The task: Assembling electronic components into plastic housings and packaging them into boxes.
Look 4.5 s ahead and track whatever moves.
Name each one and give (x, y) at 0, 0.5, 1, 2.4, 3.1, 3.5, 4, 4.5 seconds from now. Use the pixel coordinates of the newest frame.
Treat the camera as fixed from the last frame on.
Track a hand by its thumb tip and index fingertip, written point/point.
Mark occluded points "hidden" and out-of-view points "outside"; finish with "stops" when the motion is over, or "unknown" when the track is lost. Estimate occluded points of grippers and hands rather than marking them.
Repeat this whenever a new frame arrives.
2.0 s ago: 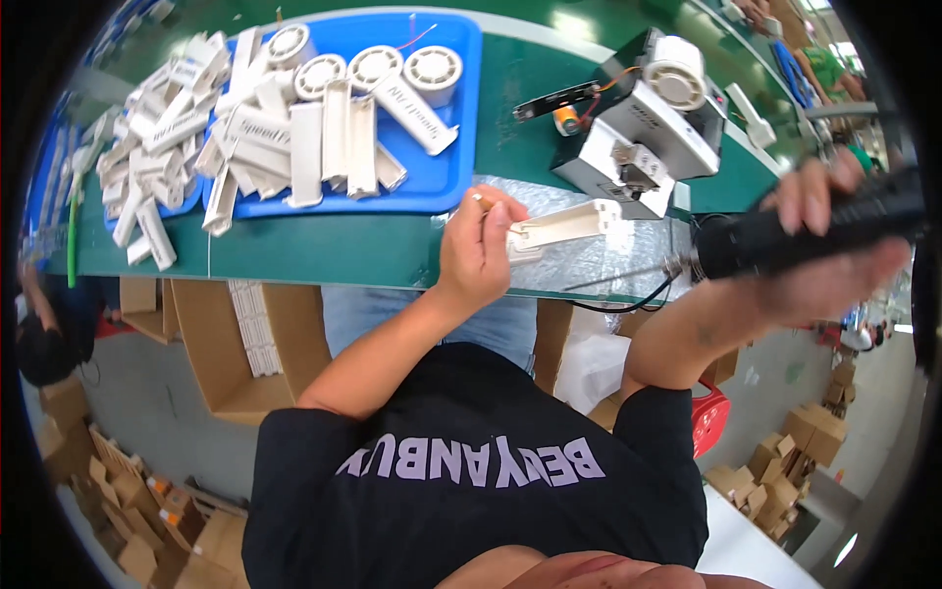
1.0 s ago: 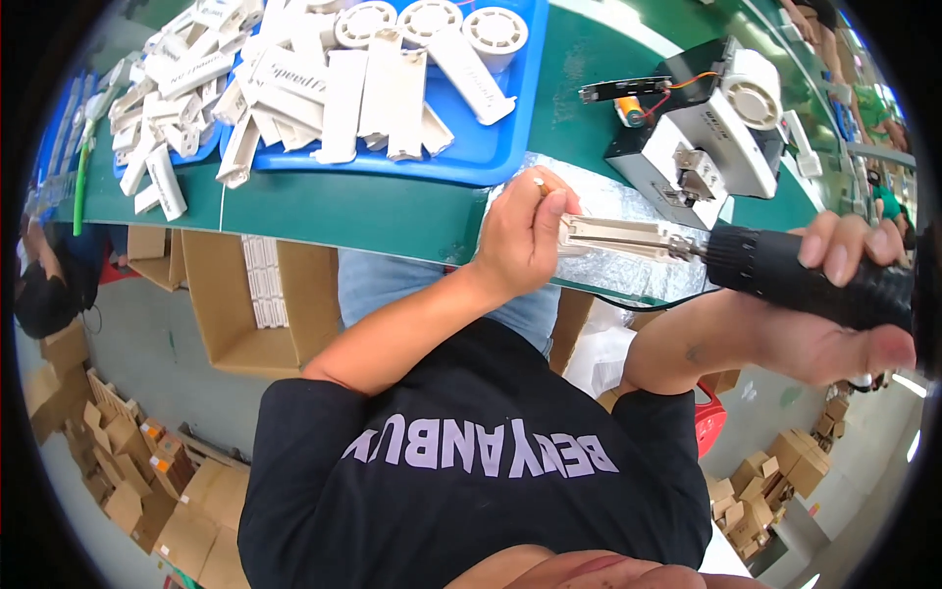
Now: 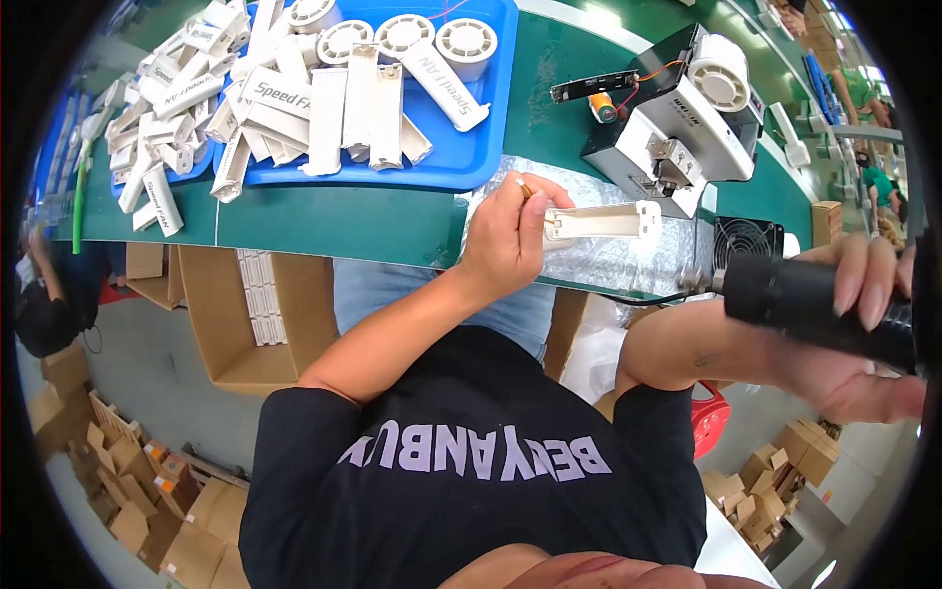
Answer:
black electric screwdriver: (817, 306) (779, 243) (827, 280) (845, 204) stops
white fan with attached handle: (584, 224) (575, 224) (551, 237) outside stops
round white fan head: (405, 37) (405, 37) (405, 37) outside (399, 253) (417, 246) (488, 297) (494, 310)
white fan handle housing: (445, 85) (445, 85) (445, 85) (445, 85) (420, 123) (486, 98) (607, 224) (614, 246)
left hand: (543, 193)/(552, 199) (546, 197)/(551, 204) (554, 202)/(559, 209) (435, 8)/outside (396, 240)/(440, 215) (437, 233)/(453, 215) (513, 244)/(527, 273) (523, 247)/(536, 277)
right hand: (897, 444)/(918, 293) (918, 341)/(865, 171) (884, 381)/(857, 242) (455, 142)/(472, 83) (459, 107)/(455, 60) (505, 111)/(541, 38) (610, 228)/(654, 194) (587, 235)/(615, 193)

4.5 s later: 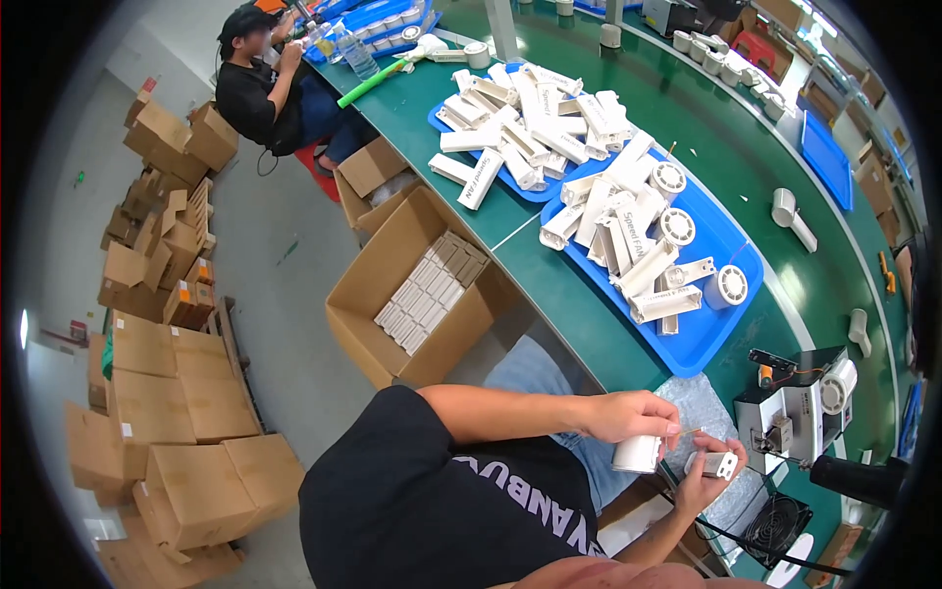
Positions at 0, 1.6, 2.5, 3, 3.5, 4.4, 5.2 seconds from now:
black electric screwdriver: (860, 480) (860, 480) (860, 480) (860, 480) (860, 480) (854, 475) (831, 461)
round white fan head: (637, 451) (681, 427) (681, 441) (674, 420) (682, 437) (694, 431) (692, 436)
white fan handle housing: (712, 465) (738, 453) (724, 441) (703, 447) (717, 442) (730, 436) (726, 437)
left hand: (681, 426)/(670, 449) (692, 461)/(711, 419) (688, 462)/(717, 425) (669, 443)/(691, 429) (693, 416)/(693, 417) (705, 403)/(703, 407) (705, 406)/(700, 409)
right hand: (699, 450)/(733, 434) (713, 458)/(739, 436) (691, 444)/(722, 428) (671, 448)/(700, 429) (726, 485)/(774, 479) (880, 478)/(893, 441) (867, 501)/(854, 424)

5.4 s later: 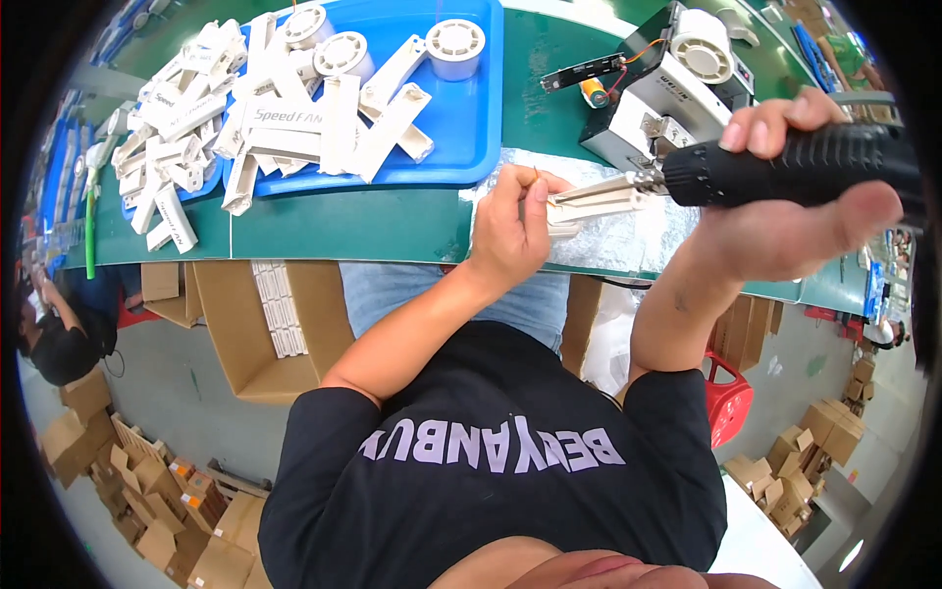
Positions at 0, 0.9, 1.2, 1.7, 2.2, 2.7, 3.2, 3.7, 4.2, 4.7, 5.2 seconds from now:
black electric screwdriver: (780, 166) (830, 204) (801, 170) (796, 200) (866, 212) (834, 170) (797, 181) (790, 199) (876, 297) (857, 155) (857, 155)
round white fan head: (559, 225) (560, 225) (562, 223) (564, 230) (561, 225) (564, 224) (568, 228) (567, 224) (561, 221) (499, 225) outside
white fan handle housing: (596, 197) (604, 193) (606, 195) (611, 208) (602, 193) (608, 193) (616, 203) (619, 206) (607, 195) (605, 213) outside
left hand: (542, 183)/(542, 188) (546, 183)/(547, 188) (549, 184)/(549, 189) (550, 186)/(551, 191) (548, 185)/(546, 188) (551, 188)/(549, 191) (555, 192)/(552, 195) (558, 193)/(555, 194) (554, 189)/(557, 190) (511, 189)/(507, 182) unknown

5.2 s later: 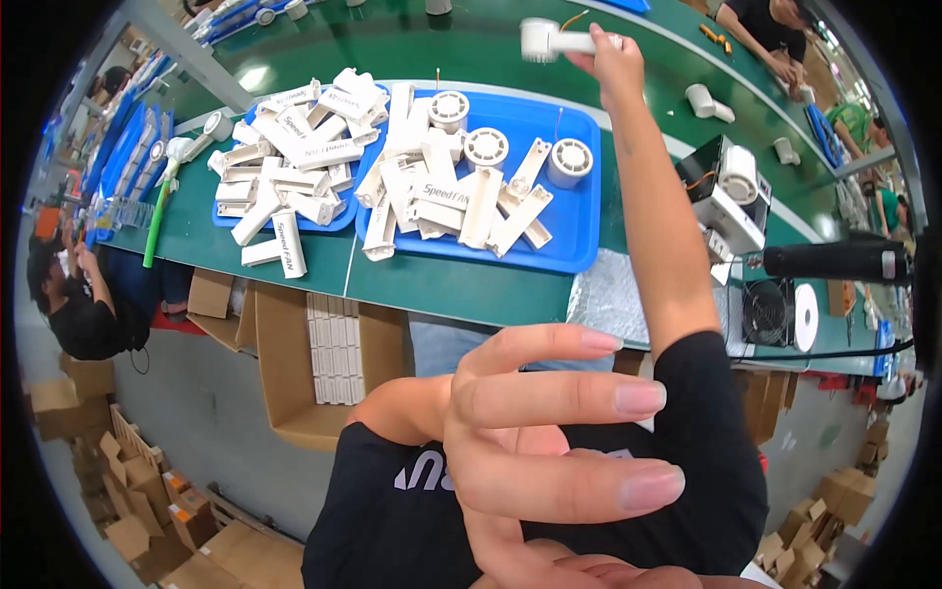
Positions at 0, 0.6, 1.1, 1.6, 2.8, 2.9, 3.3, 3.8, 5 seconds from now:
round white fan head: (539, 40) (564, 39) hidden hidden (616, 69) (616, 69) (616, 69) hidden hidden
white fan handle housing: (583, 43) hidden hidden hidden (636, 102) stops
round white fan head: hidden hidden hidden hidden (560, 326) (532, 323) (522, 336) (591, 313) (592, 327)
white fan handle housing: (520, 219) (520, 219) (520, 219) (520, 219) (520, 219) (520, 219) (576, 230) (678, 289) (680, 305)
left hand: (637, 476)/(621, 583) (459, 486)/(445, 561) (307, 149)/(260, 153) (423, 160)/(426, 130) (572, 359)/(570, 298) (553, 352)/(524, 284) (540, 351)/(527, 301) (609, 319)/(604, 290) (617, 333)/(610, 304)
right hand: (594, 25)/(600, 34) (562, 45)/(568, 34) (457, 7)/outside (478, 3)/outside (575, 275)/(564, 281) (547, 257)/(544, 241) (567, 246)/(571, 225) (686, 287)/(684, 252) (651, 307)/(648, 310)

